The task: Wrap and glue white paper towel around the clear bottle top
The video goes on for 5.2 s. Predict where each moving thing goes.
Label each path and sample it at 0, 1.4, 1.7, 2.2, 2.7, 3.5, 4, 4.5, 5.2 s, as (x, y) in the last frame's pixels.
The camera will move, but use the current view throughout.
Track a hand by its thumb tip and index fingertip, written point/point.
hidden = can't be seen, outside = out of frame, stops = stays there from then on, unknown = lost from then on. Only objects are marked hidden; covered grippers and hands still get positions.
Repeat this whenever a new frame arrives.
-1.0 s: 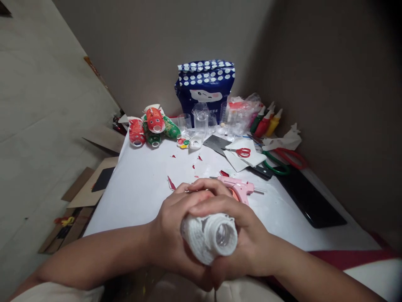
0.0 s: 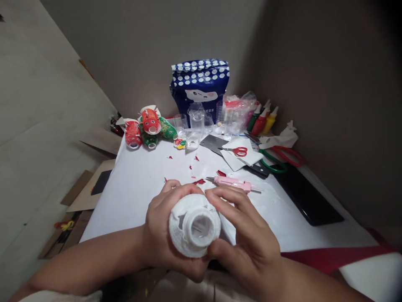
clear bottle wrapped in white paper towel: (194, 225) (189, 218) (195, 212) (191, 203) (178, 178) (183, 197) (189, 201) stops
pink hot glue gun: (234, 184) (234, 184) (234, 184) (232, 185) (230, 186) (271, 175) hidden hidden (243, 180)
left hand: (211, 251)/(205, 196) (216, 247)/(197, 189) (208, 235)/(199, 171) (201, 220)/(203, 170) (195, 189)/(181, 158) (195, 197)/(186, 173) (194, 195)/(194, 179) (195, 195)/(195, 178) (202, 207)/(199, 179)
right hand: (213, 247)/(208, 199) (190, 254)/(199, 190) (190, 238)/(197, 183) (211, 216)/(208, 178) (236, 202)/(246, 210) (225, 185)/(223, 181) unknown

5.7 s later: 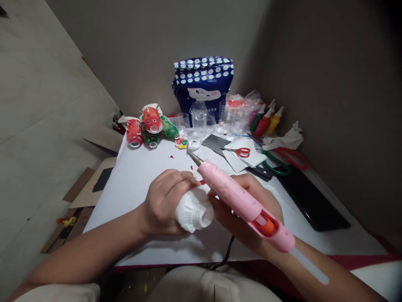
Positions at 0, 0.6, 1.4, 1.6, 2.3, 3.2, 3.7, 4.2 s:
clear bottle wrapped in white paper towel: (191, 209) (192, 213) (192, 220) (192, 220) (191, 221) (190, 223) (191, 221) (188, 220)
pink hot glue gun: (240, 201) (242, 191) (241, 207) (241, 211) (233, 195) (234, 199) (231, 186) (244, 186)
left hand: (202, 212)/(202, 187) (204, 221)/(207, 194) (203, 241)/(210, 200) unknown

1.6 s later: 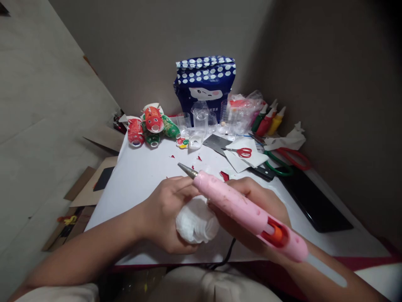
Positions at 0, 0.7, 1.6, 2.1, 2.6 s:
pink hot glue gun: (244, 211) (235, 195) (236, 199) (233, 186) (246, 186)
right hand: (216, 212)/(221, 203) (214, 207)/(216, 196) (214, 213)/(219, 200) (212, 205)/(214, 204) (219, 197)/(223, 199)

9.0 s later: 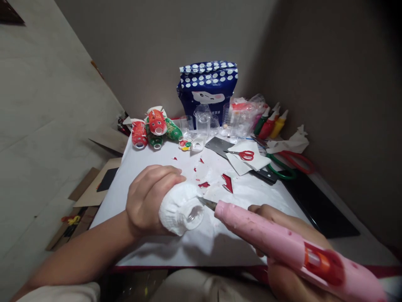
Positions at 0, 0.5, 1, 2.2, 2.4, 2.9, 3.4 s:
clear bottle wrapped in white paper towel: (179, 206) (177, 207) (179, 206) (179, 202) (179, 201) (180, 196) (176, 199)
pink hot glue gun: hidden hidden (256, 285) (233, 296) outside (197, 292) (280, 207)
left hand: (196, 206)/(187, 178) (201, 216)/(190, 181) (201, 221)/(190, 181) (199, 213)/(192, 179) (195, 212)/(191, 177) (197, 204)/(191, 174) (199, 205)/(187, 174)

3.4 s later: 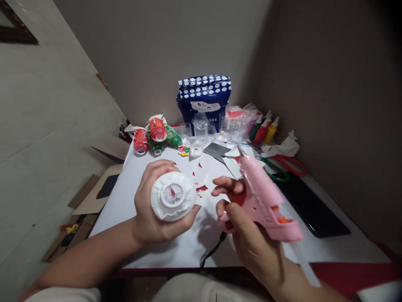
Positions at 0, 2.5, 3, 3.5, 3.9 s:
clear bottle wrapped in white paper towel: (173, 196) (188, 203) stops
pink hot glue gun: (263, 201) (254, 214) (257, 216) (259, 218) (260, 220)
left hand: (193, 203)/(182, 174) (196, 210)/(198, 185) (198, 211)/(197, 185) (196, 207)/(196, 185) (197, 208)/(196, 185)
right hand: (230, 202)/(227, 182) (244, 243)/(220, 212) unknown

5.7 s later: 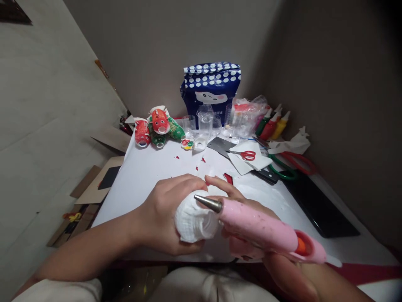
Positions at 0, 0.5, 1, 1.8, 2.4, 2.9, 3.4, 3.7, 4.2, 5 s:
clear bottle wrapped in white paper towel: (193, 216) (195, 217) (197, 217) (200, 214) (199, 200) (195, 193) (195, 191) stops
pink hot glue gun: hidden hidden (275, 208) (248, 202) (265, 200) (277, 256) (266, 252) stops
left hand: (204, 232)/(214, 193) (206, 236)/(216, 197) (206, 237)/(217, 199) (212, 229)/(214, 195) (201, 211)/(207, 185) (194, 204)/(201, 179) (200, 201)/(198, 176) (202, 198)/(198, 172) stops

